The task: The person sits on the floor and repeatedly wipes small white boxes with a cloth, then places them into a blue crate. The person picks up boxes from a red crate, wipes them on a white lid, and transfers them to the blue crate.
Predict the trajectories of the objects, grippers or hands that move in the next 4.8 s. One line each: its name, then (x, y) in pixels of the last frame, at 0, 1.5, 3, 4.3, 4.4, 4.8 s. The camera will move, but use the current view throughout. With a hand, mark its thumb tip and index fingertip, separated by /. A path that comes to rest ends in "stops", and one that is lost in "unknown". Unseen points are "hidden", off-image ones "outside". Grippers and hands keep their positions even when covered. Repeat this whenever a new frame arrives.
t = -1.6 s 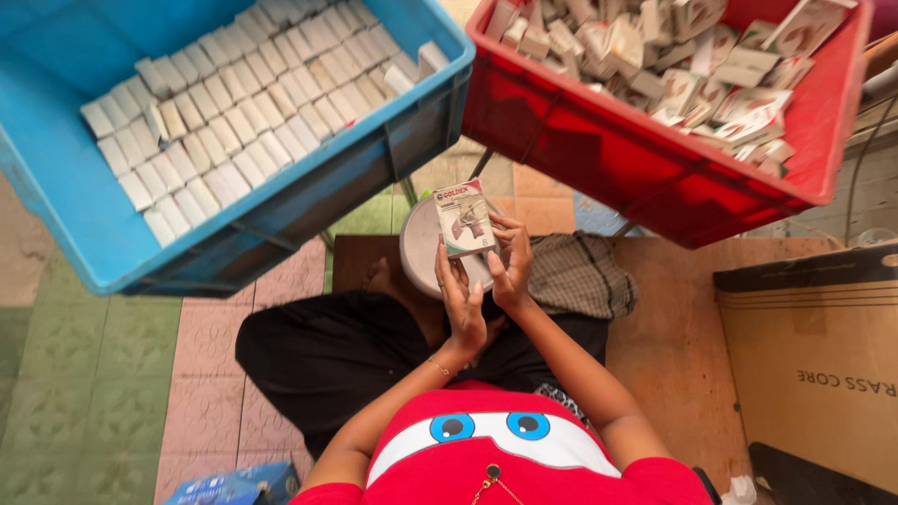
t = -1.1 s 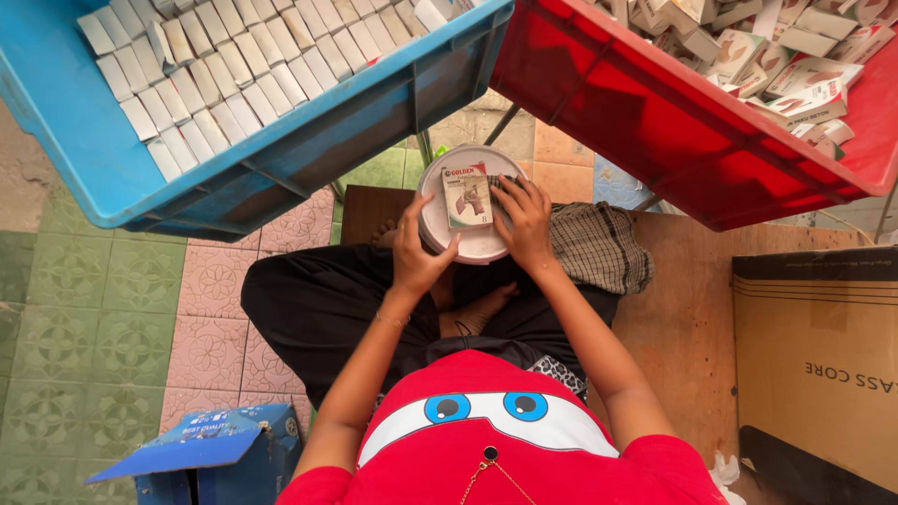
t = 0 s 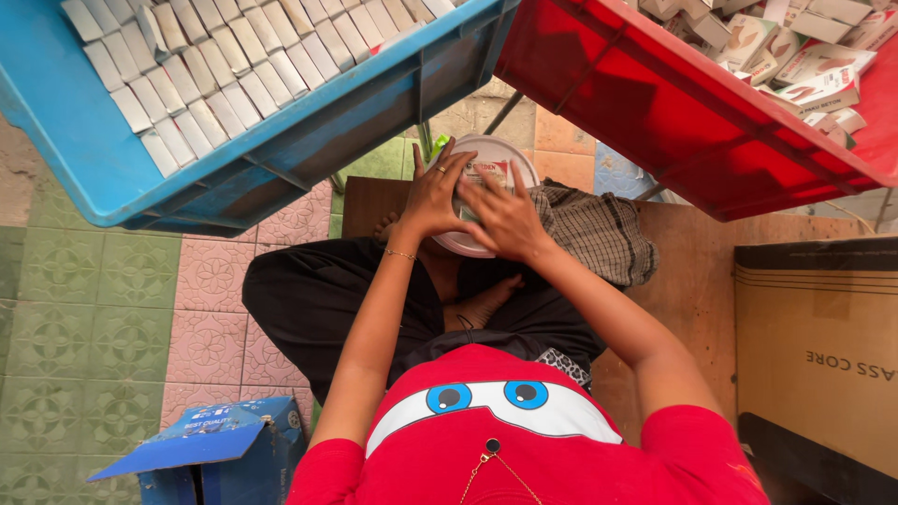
left hand: (486, 238)/(476, 155) (476, 228)/(475, 154) (468, 226)/(464, 145) (482, 233)/(467, 149) stops
right hand: (462, 222)/(457, 186) (475, 217)/(478, 167) (447, 217)/(462, 170) (511, 230)/(499, 204) (483, 249)/(474, 218) (477, 222)/(473, 187)

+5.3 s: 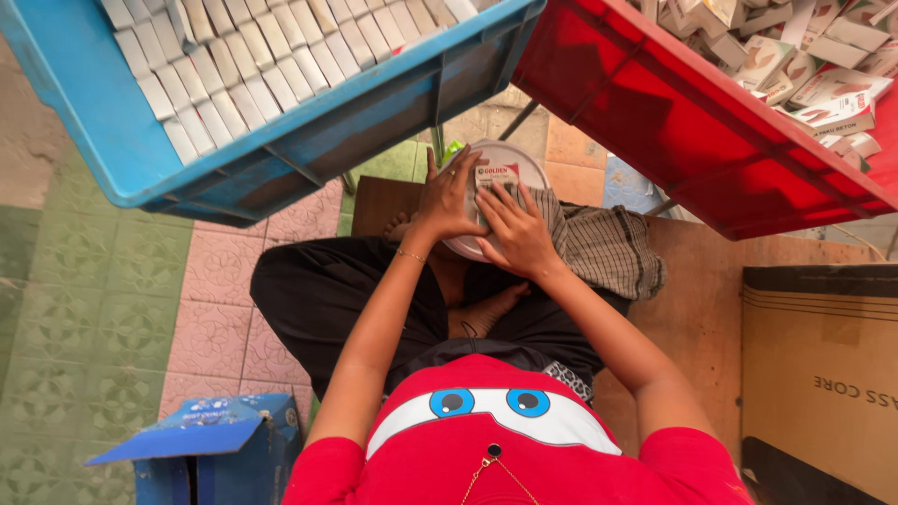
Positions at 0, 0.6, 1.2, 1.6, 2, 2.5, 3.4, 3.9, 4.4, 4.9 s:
right hand: (475, 238)/(474, 198) (489, 239)/(477, 209) (484, 233)/(473, 206) (501, 220)/(487, 194) (499, 205)/(490, 180) (488, 246)/(477, 219) (498, 203)/(490, 173) (481, 224)/(473, 190) (494, 245)/(474, 221) (505, 221)/(491, 191)

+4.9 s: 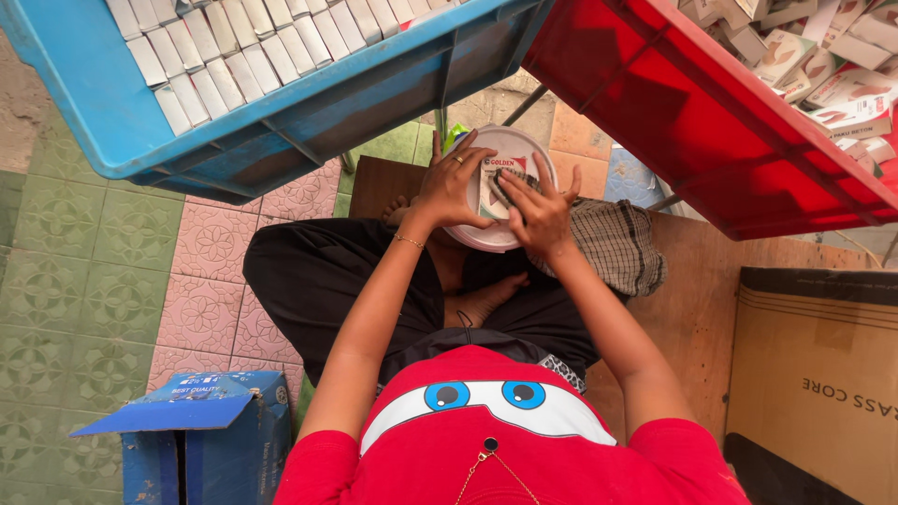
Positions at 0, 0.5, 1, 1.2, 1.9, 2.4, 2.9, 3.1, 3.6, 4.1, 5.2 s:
grey checkered cloth: (602, 243) (603, 242) (606, 245) (608, 242) (604, 242) (610, 247) (619, 244) (620, 245) (622, 250) (615, 249) (610, 249)
left hand: (489, 227)/(497, 154) (491, 226)/(498, 154) (494, 225)/(497, 152) (493, 228)/(497, 153) (486, 229)/(498, 153) (491, 228)/(496, 153) (517, 228)/(532, 155) (514, 225)/(527, 153) (503, 223)/(506, 145) (501, 225)/(501, 151) (499, 229)/(497, 150)
right hand: (511, 210)/(498, 178) (497, 214)/(490, 181) (517, 186)/(518, 155) (509, 217)/(510, 181) (490, 249)/(487, 213) (510, 222)/(510, 196) (568, 179)/(564, 177) (566, 178)/(562, 176) (511, 227)/(501, 218) (516, 202)/(499, 162) (506, 227)/(490, 182)

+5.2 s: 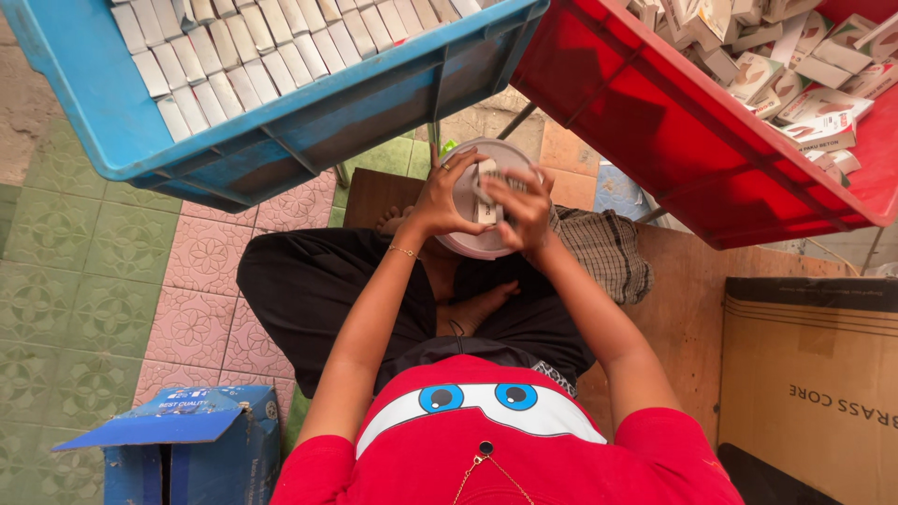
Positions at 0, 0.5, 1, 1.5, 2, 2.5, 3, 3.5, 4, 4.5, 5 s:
right hand: (496, 231)/(481, 189) (505, 247)/(482, 217) (502, 239)/(488, 208) (504, 246)/(481, 215) (509, 209)/(490, 178) (501, 253)/(477, 223) (508, 208)/(498, 182) (506, 217)/(491, 185) (488, 217)/(483, 187) (481, 225)/(473, 202) (480, 201)/(484, 171)

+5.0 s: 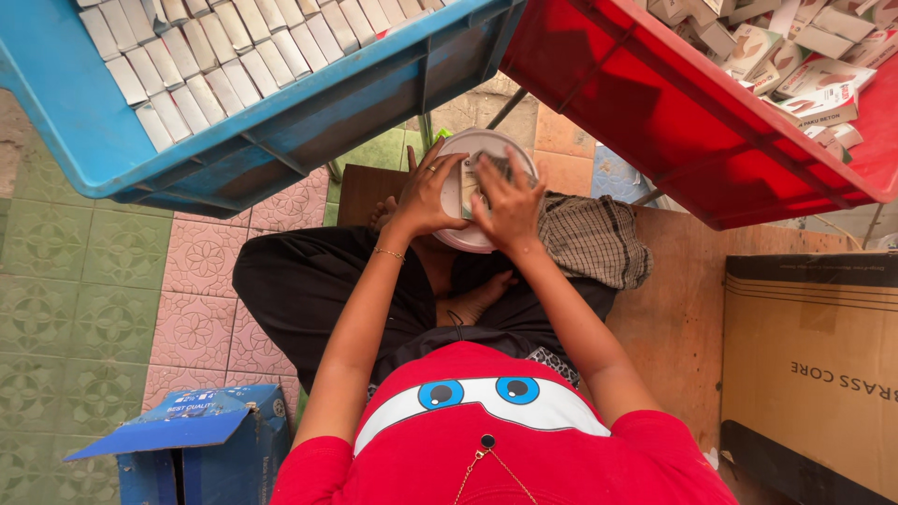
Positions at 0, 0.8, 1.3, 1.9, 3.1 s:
right hand: (471, 195)/(474, 164) (480, 196)/(480, 164) (468, 211)/(469, 180) (475, 203)/(484, 164) (491, 212)/(490, 181)

